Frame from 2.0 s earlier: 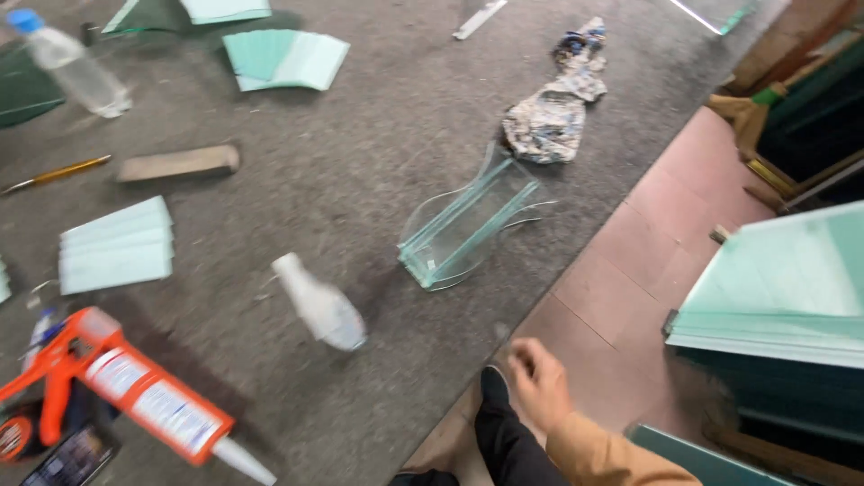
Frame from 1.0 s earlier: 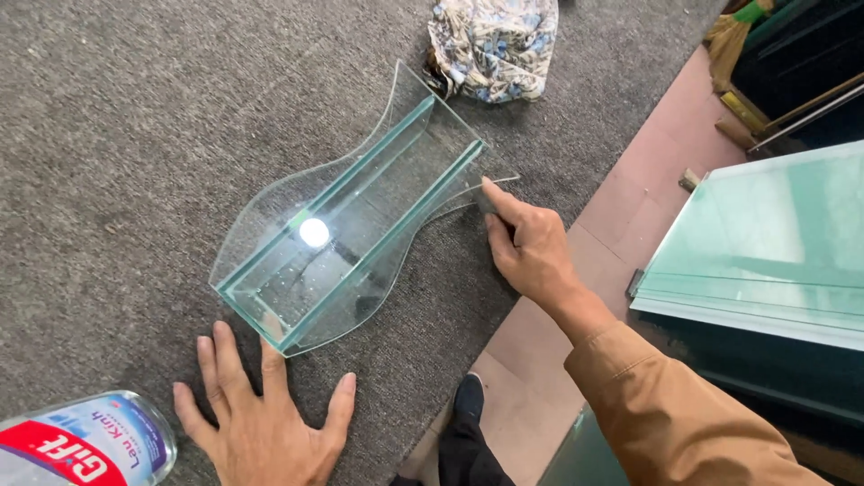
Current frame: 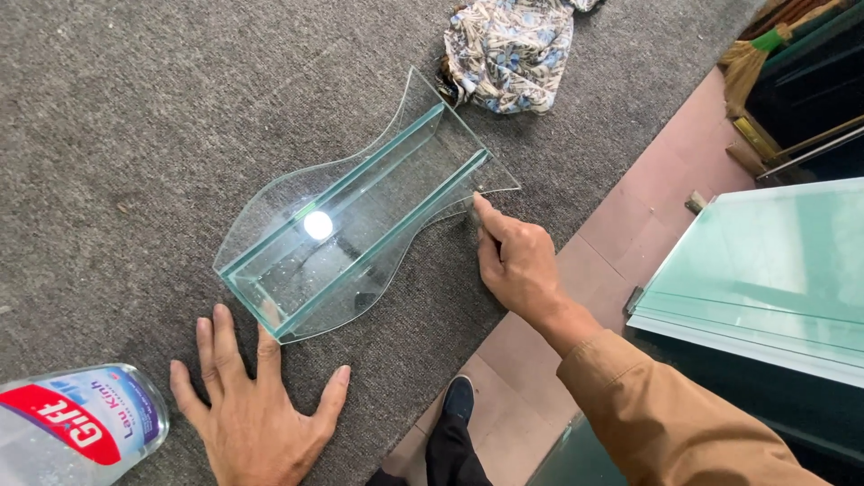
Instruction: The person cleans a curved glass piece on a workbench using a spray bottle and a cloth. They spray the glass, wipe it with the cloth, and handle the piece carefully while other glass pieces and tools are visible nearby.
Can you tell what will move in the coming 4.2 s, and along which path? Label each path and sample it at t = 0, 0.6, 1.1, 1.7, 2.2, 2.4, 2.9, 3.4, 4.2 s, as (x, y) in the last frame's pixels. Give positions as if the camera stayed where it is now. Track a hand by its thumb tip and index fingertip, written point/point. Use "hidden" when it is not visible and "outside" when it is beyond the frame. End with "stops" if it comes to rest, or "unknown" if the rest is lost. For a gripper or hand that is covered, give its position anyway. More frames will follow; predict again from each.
small metal scraper blade: hidden hidden hidden hidden hidden hidden hidden (442, 231) (480, 234)
right hand: (486, 232)/(474, 196) (479, 239)/(469, 201) (495, 221)/(484, 184) (486, 238)/(474, 198) (475, 249)/(466, 212) (463, 257)/(454, 217) (489, 227)/(486, 194) (462, 262)/(445, 222) (478, 258)/(491, 214)

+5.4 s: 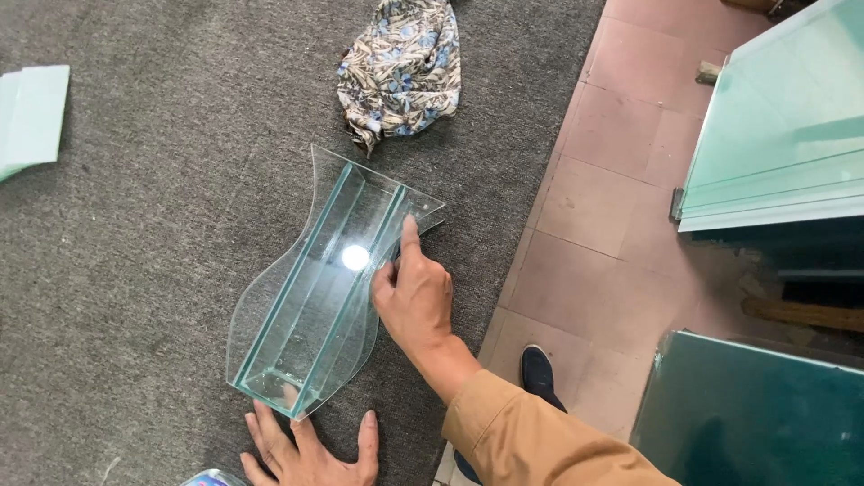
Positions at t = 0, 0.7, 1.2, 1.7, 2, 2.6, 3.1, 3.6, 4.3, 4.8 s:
curved clear glass vase: (324, 290) (324, 290) (352, 298) (354, 353) (357, 338) (369, 325) stops
small metal scraper blade: hidden (481, 329) (484, 334) (403, 250) hidden hidden hidden hidden hidden hidden
left hand: (370, 413)/(286, 387) (314, 431)/(227, 429) (345, 302)/(296, 322) (357, 345)/(276, 334) (374, 320)/(331, 275) stops
right hand: (390, 267)/(415, 217) (498, 345)/(486, 335) (482, 351)/(492, 358) (414, 275)/(397, 222) (385, 271)/(370, 225) (385, 270)/(367, 236) (385, 288)/(356, 247) (398, 296)/(353, 246) (378, 280)/(352, 243) (384, 270)/(371, 245)

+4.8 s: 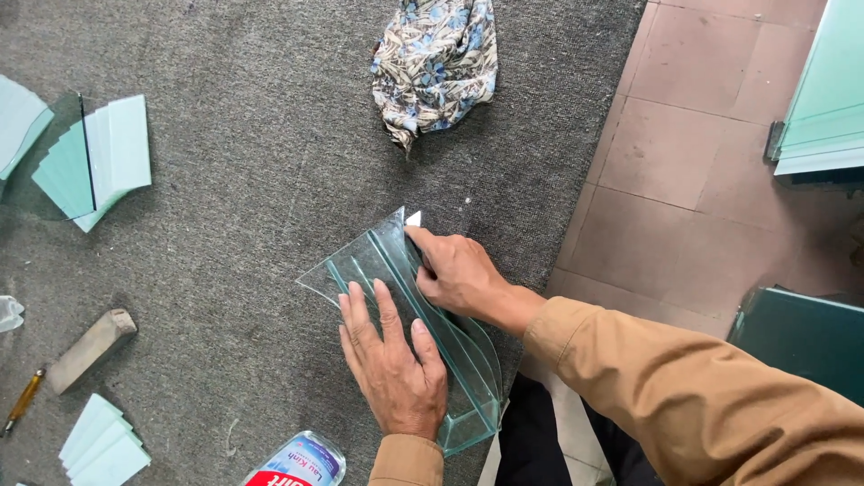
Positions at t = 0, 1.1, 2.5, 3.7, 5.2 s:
right hand: (426, 268)/(412, 245) (420, 272)/(391, 240) (489, 329)/(467, 286) (443, 305)/(412, 284) (434, 242)/(409, 231)

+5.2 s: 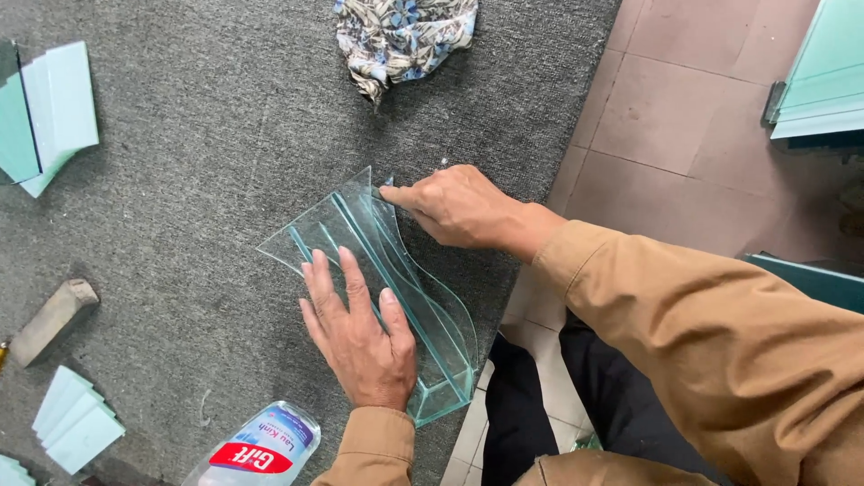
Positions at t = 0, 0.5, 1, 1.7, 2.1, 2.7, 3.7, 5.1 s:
right hand: (408, 205)/(382, 192) (448, 240)/(408, 232) (440, 238)/(410, 223) (452, 267)/(428, 239) (392, 234)/(376, 203) (432, 307)/(407, 269) (406, 245)/(389, 217) (499, 290)/(474, 250)

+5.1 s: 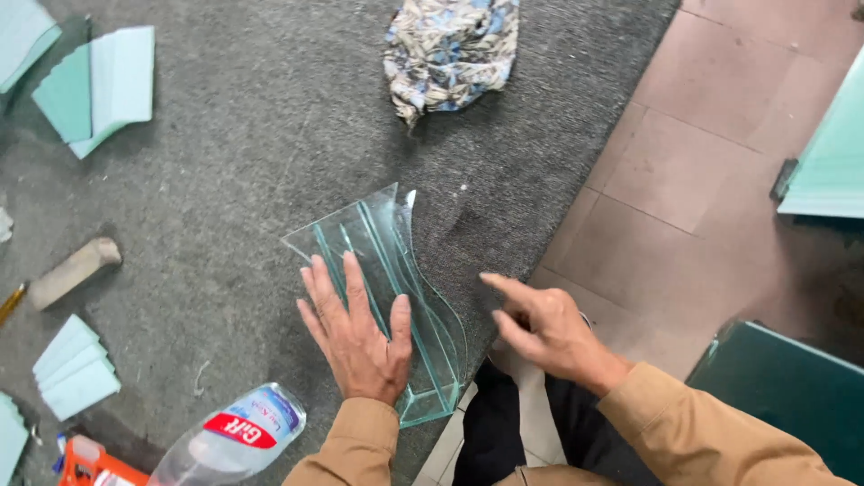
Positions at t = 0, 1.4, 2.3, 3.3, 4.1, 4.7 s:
curved clear glass vase: (385, 304) (362, 300) stops
left hand: (403, 298)/(348, 255) (434, 329)/(388, 344) (437, 322)/(387, 332) stops
right hand: (498, 315)/(481, 275) (464, 196)/(466, 198) (437, 200)/(431, 213) (442, 174)/(459, 166) (436, 190)/(456, 181) (436, 198)/(474, 179)

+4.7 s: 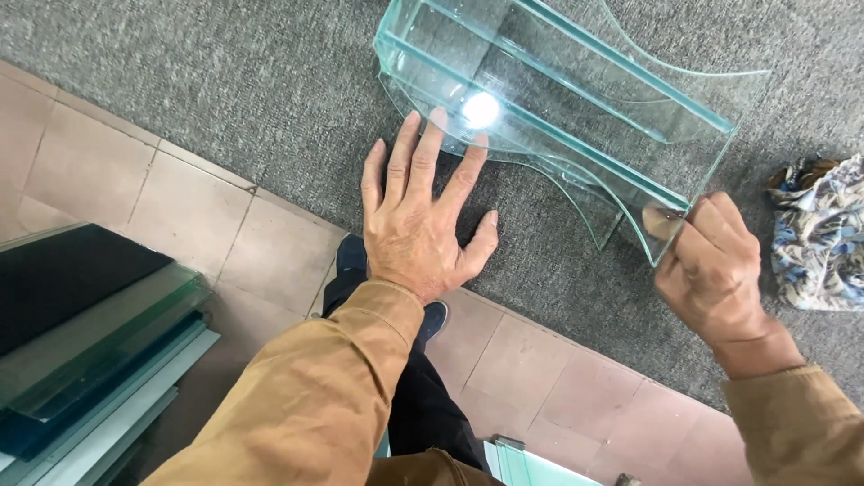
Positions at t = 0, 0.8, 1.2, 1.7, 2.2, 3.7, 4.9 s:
small metal scraper blade: hidden (648, 270) (605, 279) (609, 251) (609, 245) (576, 228) (568, 229)
left hand: (493, 209)/(485, 137) (490, 217)/(483, 141) (446, 209)/(461, 153) (435, 241)/(460, 152) stops
right hand: (653, 209)/(685, 264) (643, 295)/(655, 263) (590, 290)/(599, 292) (600, 274)/(616, 257) (597, 262)/(611, 251) (567, 250)/(583, 234) (558, 249)/(571, 234)

